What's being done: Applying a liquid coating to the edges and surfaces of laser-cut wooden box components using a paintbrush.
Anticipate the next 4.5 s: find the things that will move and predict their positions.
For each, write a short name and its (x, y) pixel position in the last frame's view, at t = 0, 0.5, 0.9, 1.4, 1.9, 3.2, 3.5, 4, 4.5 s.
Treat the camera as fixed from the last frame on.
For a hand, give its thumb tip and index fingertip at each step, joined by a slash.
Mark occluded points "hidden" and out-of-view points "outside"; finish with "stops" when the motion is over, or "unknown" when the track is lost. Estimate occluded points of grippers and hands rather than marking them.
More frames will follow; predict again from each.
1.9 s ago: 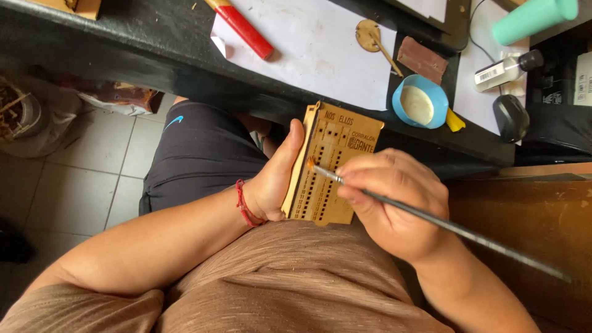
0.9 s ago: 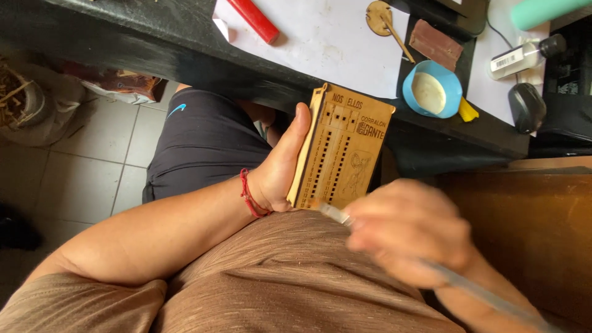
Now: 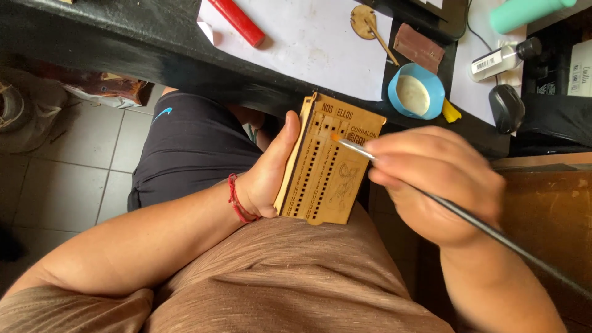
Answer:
long black-handled paintbrush: (460, 214) (447, 263) (467, 211) (457, 209) (451, 214) (501, 216) (497, 191) (478, 191) (436, 280)
left hand: (288, 117)/(362, 136) (286, 115)/(362, 142) (289, 119)/(362, 146) (295, 125)/(363, 149) (295, 121)/(360, 151) (301, 125)/(363, 150) (305, 130)/(364, 153) (307, 128)/(364, 147) (299, 118)/(362, 141)
right hand: (370, 169)/(375, 163) (341, 242)/(337, 234) (364, 146)/(378, 140) (367, 152)/(375, 145) (383, 156)/(368, 157) (403, 168)/(412, 154) (392, 140)/(402, 134) (376, 164)/(384, 165) (323, 252)/(329, 240)

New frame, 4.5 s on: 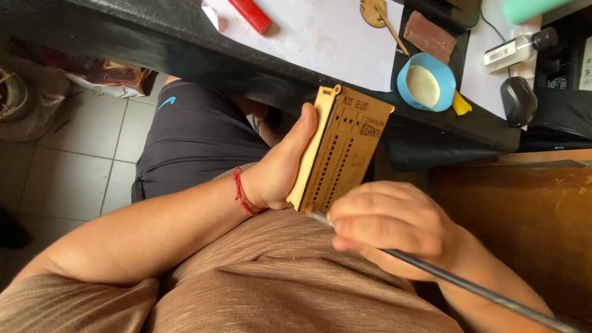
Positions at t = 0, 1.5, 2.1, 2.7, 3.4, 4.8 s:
engraved wooden box: (339, 151) (339, 145) (337, 153) (337, 154) (337, 164) (335, 160)
long black-handled paintbrush: (444, 275) (461, 255) (483, 239) (512, 248) (514, 223) (503, 259)
left hand: (305, 107)/(369, 133) (290, 98)/(371, 123) (290, 106)/(373, 138) (288, 105)/(369, 138) (297, 107)/(381, 136) (288, 109)/(379, 139)
right hand: (328, 245)/(334, 233) (354, 225)/(361, 213) (379, 193)/(383, 192) (411, 191)/(413, 194) (410, 154)/(424, 146) (368, 210)/(379, 194)

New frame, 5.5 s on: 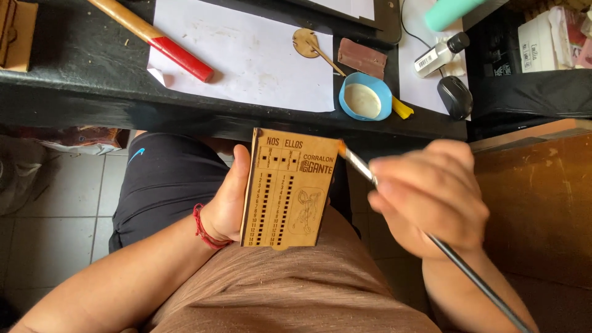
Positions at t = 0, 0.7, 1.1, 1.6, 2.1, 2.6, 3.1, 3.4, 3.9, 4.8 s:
engraved wooden box: (290, 190) (296, 192) (290, 186) (290, 185) (286, 171) (302, 176) (314, 178) (312, 173) (285, 149) (286, 159)
long black-handled paintbrush: (437, 241) (458, 242) (450, 242) (407, 254) (399, 292) (394, 186) (376, 183) (392, 185) (432, 97) (465, 129)
left hand: (236, 149)/(327, 154) (244, 161)/(322, 167) (237, 146)/(324, 164) (241, 146)/(325, 166) (233, 136)/(317, 154) (248, 139)/(311, 149) (299, 248)/(279, 145) (307, 240)/(288, 130) (265, 207)/(286, 134) (258, 216)/(276, 137)
right hand: (371, 198)/(379, 187) (381, 193)/(389, 190) (372, 210)/(380, 203) (333, 212)/(327, 223) (337, 285)/(338, 270) (403, 176)/(386, 183) (383, 173)/(372, 183) (405, 177)/(387, 184) (397, 96)/(400, 98) (448, 122)/(442, 123)

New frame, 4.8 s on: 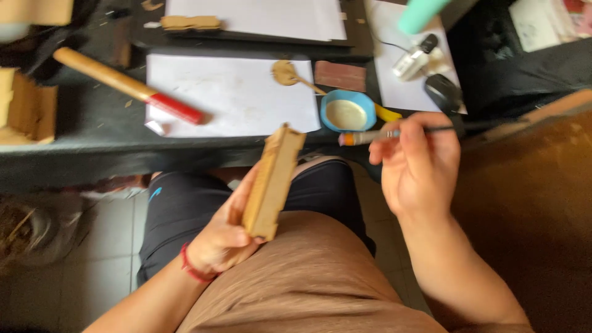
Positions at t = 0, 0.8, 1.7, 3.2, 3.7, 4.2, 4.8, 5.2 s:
engraved wooden box: (273, 183) (269, 182) (271, 183) (274, 187) (278, 193) (274, 194) (275, 196) (277, 199)
long black-handled paintbrush: (430, 130) (405, 237) (391, 239) (377, 257) (406, 232) (419, 196) (401, 193) (424, 177)
left hand: (249, 240)/(265, 164) (244, 243)/(264, 162) (244, 246)/(264, 162) (248, 248)/(265, 161) (249, 252)/(268, 163) (243, 253)/(267, 164) (243, 256)/(271, 166) (245, 260)/(274, 168)
right hand: (411, 126)/(410, 127) (322, 216)/(324, 216) (314, 238)/(317, 237) (313, 263)/(321, 248) (328, 194)/(342, 188) (341, 176)/(356, 169) (346, 192)/(356, 183) (346, 187)/(358, 180)

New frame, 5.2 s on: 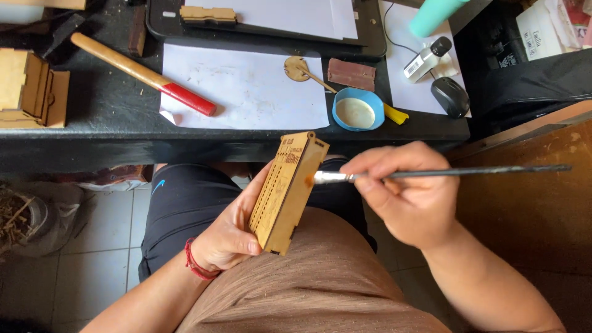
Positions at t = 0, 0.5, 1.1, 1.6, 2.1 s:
long black-handled paintbrush: (438, 173) (423, 152) (431, 119) (447, 180) (435, 260)
right hand: (359, 181)/(372, 174) (401, 143)/(388, 145) (385, 131)/(393, 129) (363, 177)/(379, 171) (337, 216)/(359, 210)

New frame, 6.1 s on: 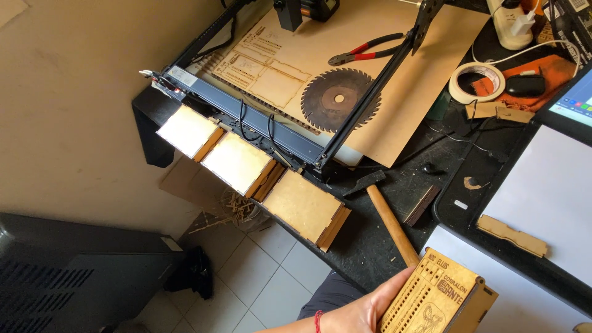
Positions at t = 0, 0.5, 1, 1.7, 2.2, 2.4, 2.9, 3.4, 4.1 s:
engraved wooden box: (435, 301) (436, 305) (429, 305) outside outside outside outside outside outside
left hand: outside/(428, 267) outside/(423, 269) outside/(413, 263) outside outside outside outside outside outside

